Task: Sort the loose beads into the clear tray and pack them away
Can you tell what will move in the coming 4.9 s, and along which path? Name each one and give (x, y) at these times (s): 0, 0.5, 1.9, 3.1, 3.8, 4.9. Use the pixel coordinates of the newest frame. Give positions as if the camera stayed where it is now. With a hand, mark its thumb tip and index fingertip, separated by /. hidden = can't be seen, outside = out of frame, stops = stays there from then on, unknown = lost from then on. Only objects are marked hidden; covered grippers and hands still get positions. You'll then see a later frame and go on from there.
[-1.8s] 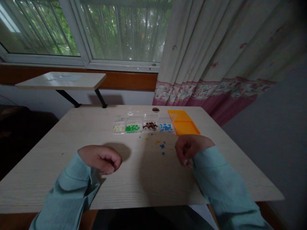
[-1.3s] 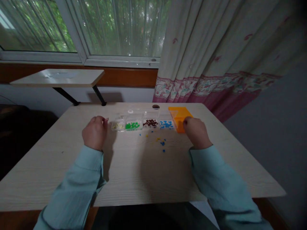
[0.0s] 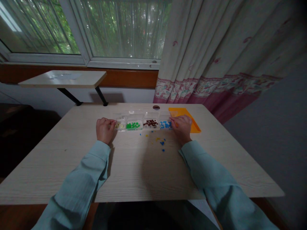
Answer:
small blue bead: (141, 134) (141, 134) (140, 135) (146, 141) (168, 121) hidden
left hand: (116, 122)/(115, 122) (123, 125)/(125, 125) (140, 138)/(140, 137) (146, 142)/(145, 141) (144, 140)/(145, 140) (144, 140)/(144, 141)
right hand: (172, 120)/(170, 119) (169, 121)/(168, 120) (157, 136)/(155, 136) (147, 142)/(146, 142) (169, 122)/(168, 121) (151, 139)/(147, 136)

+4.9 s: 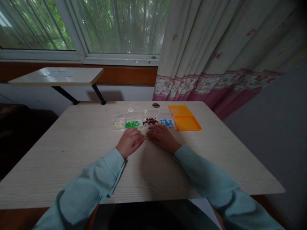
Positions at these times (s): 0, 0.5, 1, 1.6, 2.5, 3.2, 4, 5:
blue bead: (163, 142) (163, 142) (163, 142) (163, 142) (165, 128) (166, 126) hidden hidden
left hand: (144, 139)/(144, 140) (145, 140)/(144, 140) (145, 140)/(144, 141) (145, 140)/(144, 141) (145, 140)/(145, 141) (145, 141)/(145, 141) (149, 144)/(150, 143) (153, 133)/(152, 134)
right hand: (151, 138)/(147, 135) (157, 134)/(155, 134) (166, 142)/(162, 142) (167, 141)/(163, 139) (168, 129)/(165, 129) (168, 127)/(165, 127) (167, 138)/(165, 139) (162, 130)/(160, 131)

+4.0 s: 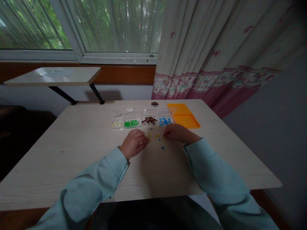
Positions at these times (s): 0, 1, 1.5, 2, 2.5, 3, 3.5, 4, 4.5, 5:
blue bead: (152, 129) (152, 129) (149, 130) (148, 128) (148, 128) (168, 117) hidden hidden hidden hidden
left hand: (149, 142)/(149, 141) (152, 131)/(151, 133) (149, 128)/(149, 132) (147, 126)/(149, 132) (147, 126)/(149, 131) (150, 128)/(151, 127) (152, 131)/(151, 128) (151, 131)/(152, 130) (152, 130)/(151, 130) (152, 127)/(152, 130)
right hand: (166, 136)/(164, 138) (162, 129)/(159, 129) (152, 132)/(150, 130) (154, 131)/(149, 130) (152, 132)/(148, 129) (168, 117)/(168, 117) (169, 118)/(167, 115) (165, 119)/(163, 117) (156, 129)/(153, 126) (153, 131)/(154, 128)

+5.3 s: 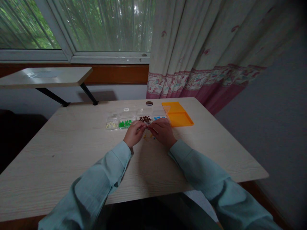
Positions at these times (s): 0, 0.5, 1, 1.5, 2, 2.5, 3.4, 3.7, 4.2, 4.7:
blue bead: (157, 133) (157, 133) (157, 133) (157, 133) (157, 134) (157, 132) (148, 129) (148, 128) (151, 124) (162, 118)
left hand: (146, 126)/(147, 128) (147, 129)/(150, 127) (147, 129)/(150, 128) (147, 130)/(150, 128) (147, 130)/(150, 129) (147, 130)/(151, 129) (148, 129)/(148, 132) (147, 128)/(148, 130) (145, 127)/(146, 129) (157, 121)/(155, 120)
right hand: (149, 128)/(148, 127) (158, 119)/(158, 119) (162, 116)/(161, 118) (156, 125)/(156, 127) (160, 132)/(158, 133) (158, 131)/(157, 133) (150, 130)/(149, 130) (151, 129)/(149, 128) (152, 126)/(150, 125) (162, 119)/(161, 118)

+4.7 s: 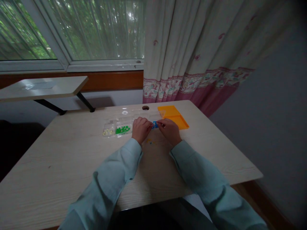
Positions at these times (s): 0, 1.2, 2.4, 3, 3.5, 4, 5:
small blue bead: (151, 143) (151, 143) (153, 128) (157, 123) hidden hidden hidden
left hand: (153, 125)/(152, 125) (141, 138)/(143, 137) (129, 115)/(134, 116) (121, 118)/(125, 120) (125, 115)/(127, 120) (157, 156)/(160, 154) (133, 133)/(134, 130)
right hand: (158, 123)/(157, 123) (151, 140)/(149, 140) (154, 128)/(153, 128) (157, 124)/(156, 124) (130, 157)/(128, 155) (143, 139)/(138, 126) (146, 141)/(143, 138)

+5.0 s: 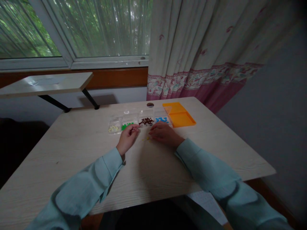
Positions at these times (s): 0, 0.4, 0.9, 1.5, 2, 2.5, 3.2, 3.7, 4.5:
yellow bead: hidden hidden (148, 135) (145, 132) (145, 134) (146, 133) (174, 113) hidden hidden
left hand: (139, 130)/(140, 127) (142, 135)/(143, 131) (145, 140)/(144, 140) (144, 132)/(145, 134) (145, 134)/(145, 136) (145, 134)/(144, 136) (144, 132)/(144, 133) stops
right hand: (152, 138)/(149, 134) (150, 139)/(147, 137) (151, 136)/(148, 136) (148, 136)/(145, 132) (148, 137)/(145, 134) (149, 136)/(145, 134) (174, 113)/(174, 113) (176, 113)/(177, 114) (151, 139)/(147, 138)

